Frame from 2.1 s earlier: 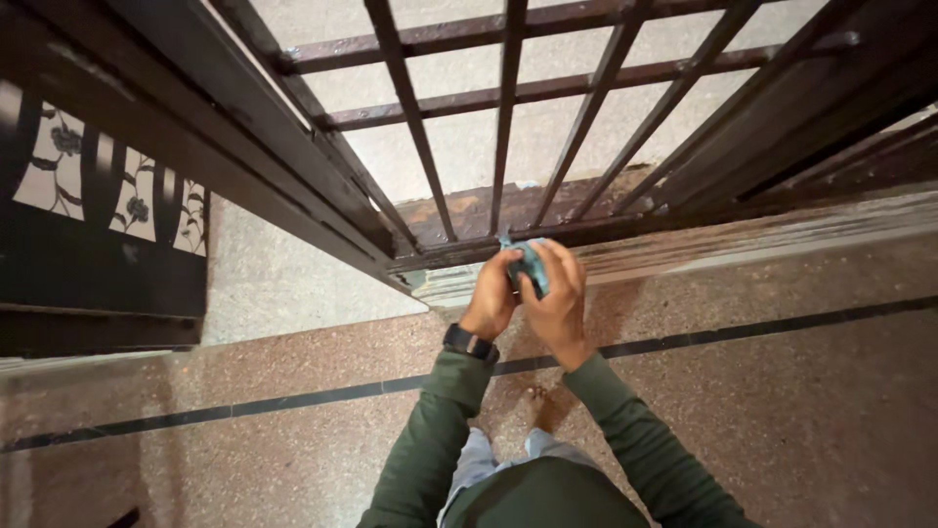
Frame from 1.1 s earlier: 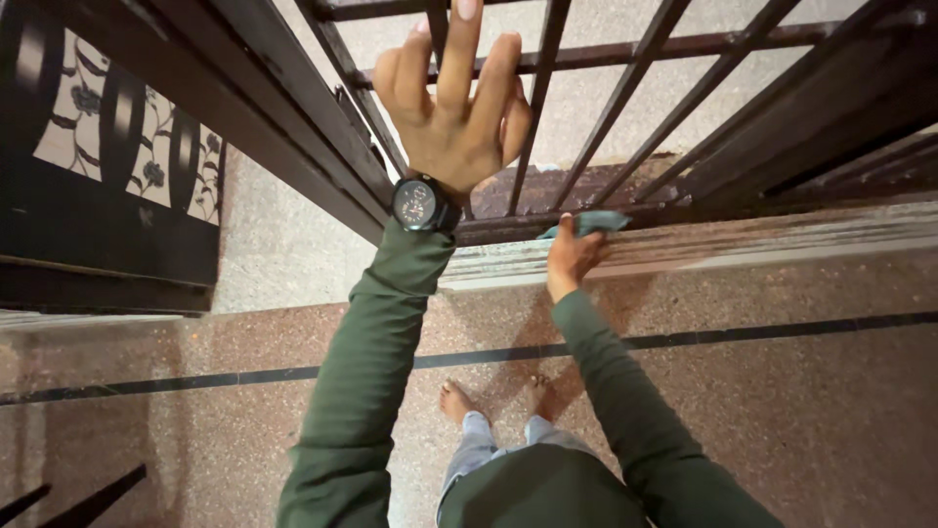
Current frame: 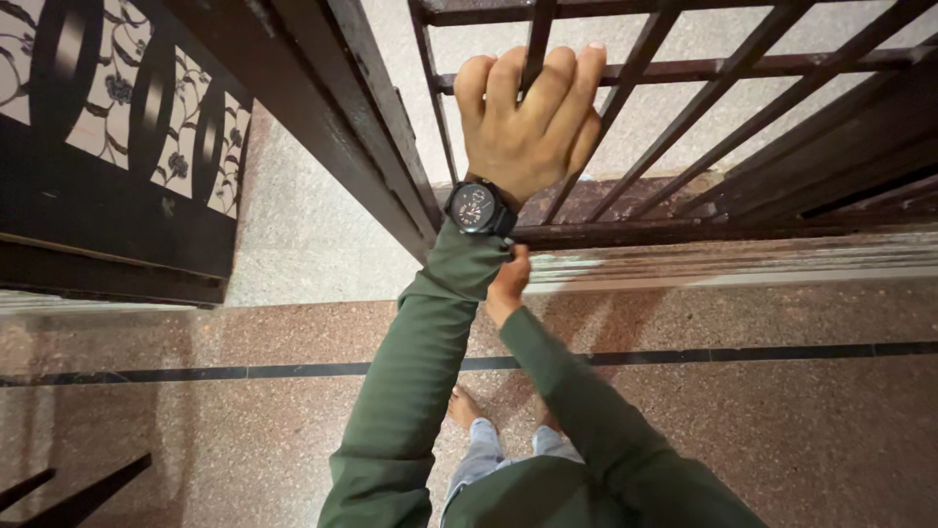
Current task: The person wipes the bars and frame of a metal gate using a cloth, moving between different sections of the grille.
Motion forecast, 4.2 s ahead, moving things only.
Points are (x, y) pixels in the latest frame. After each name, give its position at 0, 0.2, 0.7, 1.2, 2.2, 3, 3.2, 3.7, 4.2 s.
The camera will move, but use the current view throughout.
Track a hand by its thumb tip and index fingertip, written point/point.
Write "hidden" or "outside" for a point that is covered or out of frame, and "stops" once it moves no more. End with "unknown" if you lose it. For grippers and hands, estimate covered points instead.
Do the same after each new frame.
light blue cloth: (511, 251) (516, 243) (684, 235) (590, 243) (624, 223) (608, 227) (604, 215) (621, 221) (615, 214)
left hand: (579, 90)/(590, 39) (574, 89)/(588, 38) (564, 85)/(584, 37) (562, 86)/(583, 37) (564, 88)/(587, 38) (561, 86)/(590, 28) (564, 83)/(591, 30) (560, 84)/(590, 29) (569, 80)/(592, 29)
right hand: (489, 238)/(501, 235) (503, 241)/(514, 235) (682, 222)/(706, 219) (586, 242)/(609, 234) (630, 223)/(628, 203) (602, 238)/(626, 211) (597, 230)/(629, 190) (616, 222)/(643, 197) (615, 210)/(634, 186)

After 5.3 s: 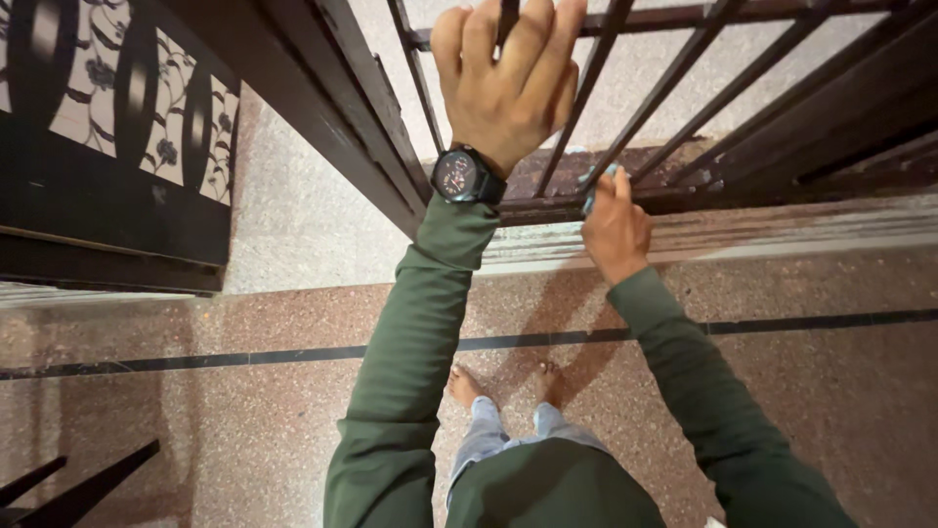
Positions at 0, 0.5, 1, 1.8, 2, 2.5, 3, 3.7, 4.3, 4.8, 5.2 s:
light blue cloth: (592, 188) (594, 177) (595, 186) (553, 197) (536, 199) (560, 190) (552, 194) (543, 192) (531, 199) (521, 204) (513, 219)
right hand: (599, 201)/(602, 178) (582, 205)/(600, 177) (593, 189)/(594, 173) (556, 219)/(554, 192) (545, 205)/(541, 176) (556, 215)/(559, 181) (556, 216)/(555, 181) (543, 202)/(543, 178) (496, 205)/(486, 180) (519, 226)/(509, 192) (511, 222)/(501, 196)

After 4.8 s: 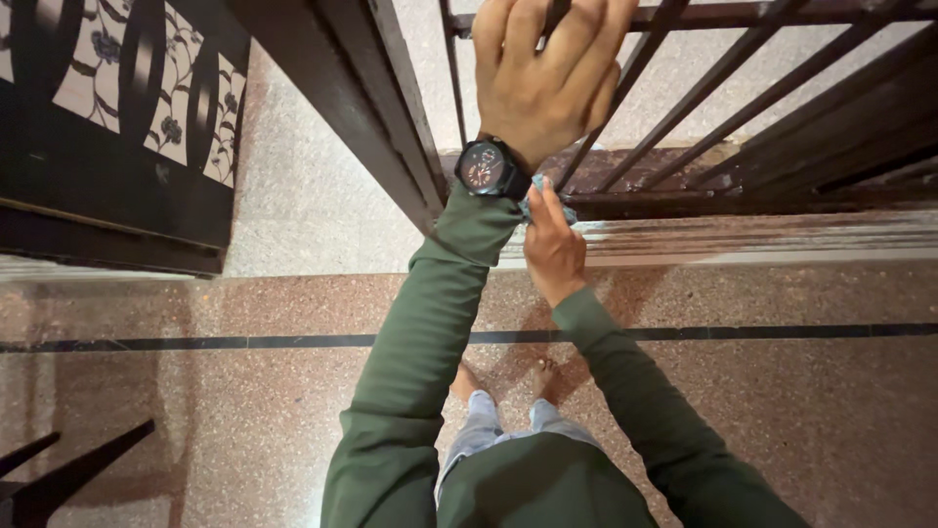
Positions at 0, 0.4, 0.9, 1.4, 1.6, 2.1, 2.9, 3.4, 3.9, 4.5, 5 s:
light blue cloth: (542, 199) (534, 213) (534, 218) (533, 222) (578, 199) (572, 208) (615, 195) (627, 215) (647, 178) (649, 186) (714, 192)
left hand: (595, 43)/outside (603, 40)/outside (598, 43)/outside (598, 44)/outside (599, 44)/outside (599, 40)/outside (589, 38)/outside (601, 45)/outside (655, 24)/outside (695, 6)/outside (709, 52)/outside
right hand: (539, 221)/(532, 187) (532, 217)/(524, 190) (486, 229)/(481, 218) (545, 235)/(533, 209) (584, 217)/(583, 185) (578, 207)/(578, 183) (624, 195)/(619, 172) (630, 226)/(632, 197) (646, 182)/(646, 157) (655, 198)/(652, 165) (697, 195)/(715, 171)

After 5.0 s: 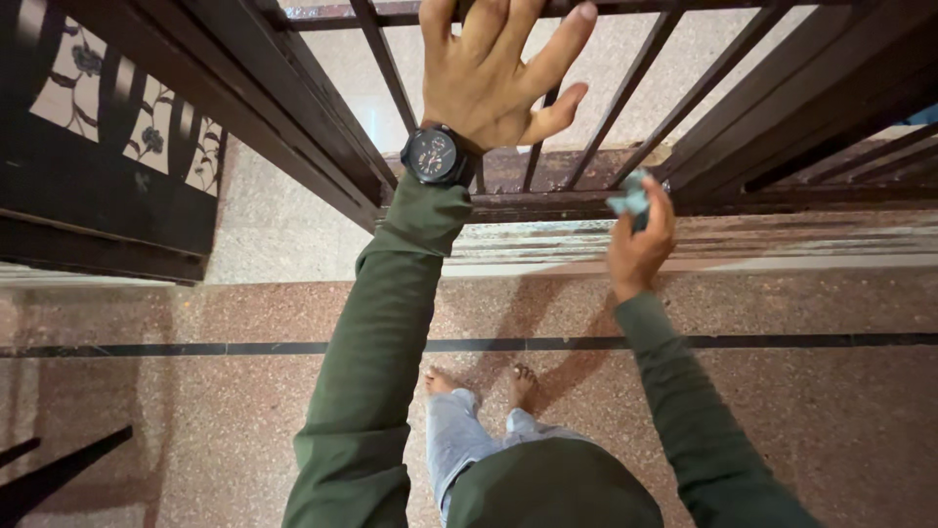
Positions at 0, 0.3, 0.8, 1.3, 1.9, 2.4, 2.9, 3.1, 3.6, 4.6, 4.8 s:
light blue cloth: (633, 199) (613, 183) (615, 193) (613, 199) (662, 158) (717, 99) (732, 68) (718, 78) (672, 176) (683, 92) (684, 97)
left hand: (559, 65)/(573, 4) (549, 54)/(577, 3) (541, 58)/(573, 14) (550, 58)/(578, 3) (532, 64)/(564, 9) (526, 59)/(558, 13) (535, 60)/(565, 13) (537, 61)/(567, 11) (546, 60)/(570, 14) (589, 121)/(580, 102) (640, 384)/(627, 374)
right hand: (618, 203)/(633, 178) (614, 186)/(617, 164) (616, 196)/(618, 174) (620, 208)/(628, 175) (661, 165)/(683, 128) (691, 122)/(726, 68) (706, 75)/(733, 52) (697, 71)/(709, 57) (667, 165)/(689, 147) (677, 80)/(703, 70) (682, 80)/(695, 76)

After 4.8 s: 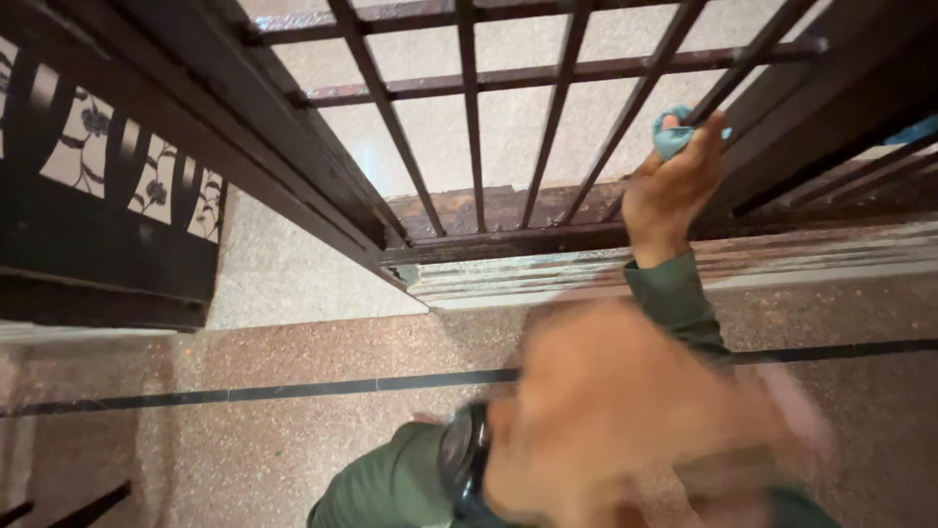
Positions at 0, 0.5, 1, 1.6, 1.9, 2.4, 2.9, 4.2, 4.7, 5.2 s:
light blue cloth: (676, 133) (679, 135) (669, 129) (672, 136) (672, 134) (654, 181) (778, 96) (703, 158) (670, 191) (648, 217)
left hand: (648, 411)/(635, 401) outside outside/(572, 525) (585, 191)/(582, 154) (535, 77)/outside (557, 71)/outside (553, 72)/outside (552, 73)/outside (556, 73)/(542, 2) (560, 70)/(544, 2)
right hand: (673, 117)/(684, 114) (677, 117)/(698, 111) (668, 113)/(677, 114) (670, 120)/(710, 109) (668, 116)/(697, 112) (650, 170)/(672, 156) (765, 92)/(792, 66) (695, 150)/(717, 136) (664, 184)/(686, 174) (643, 207)/(660, 188)

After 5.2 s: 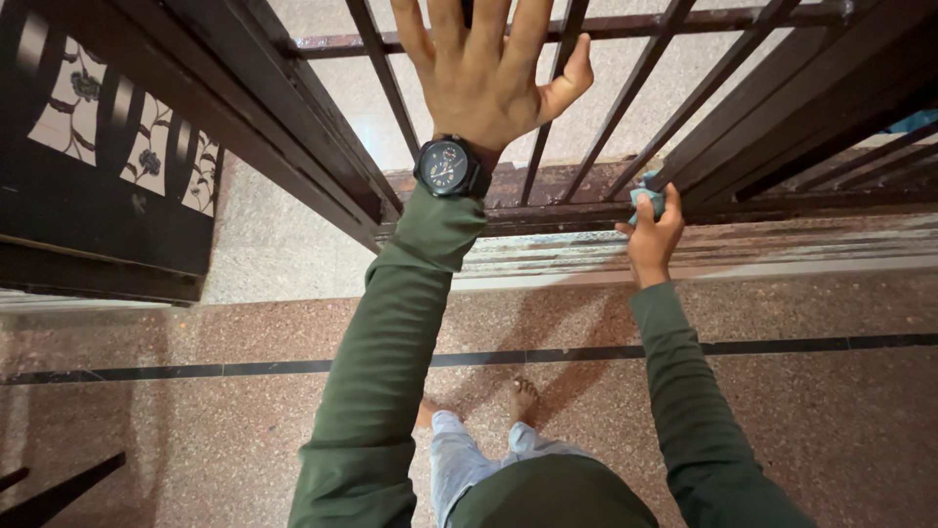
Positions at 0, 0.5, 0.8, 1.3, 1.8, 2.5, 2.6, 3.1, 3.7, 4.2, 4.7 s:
light blue cloth: (646, 199) (661, 197) (733, 122) (658, 201) (820, 76) (852, 22) (858, 26) (806, 68) (723, 123) (661, 178) (649, 205)
right hand: (641, 189)/(660, 170) (657, 189)/(688, 163) (720, 138)/(734, 89) (650, 205)/(674, 174) (778, 87)/(858, 36) outside/(873, 35) (861, 2)/(863, 38) (804, 50)/(839, 20) (732, 126)/(747, 100) (668, 179)/(676, 173) (655, 201)/(660, 201)

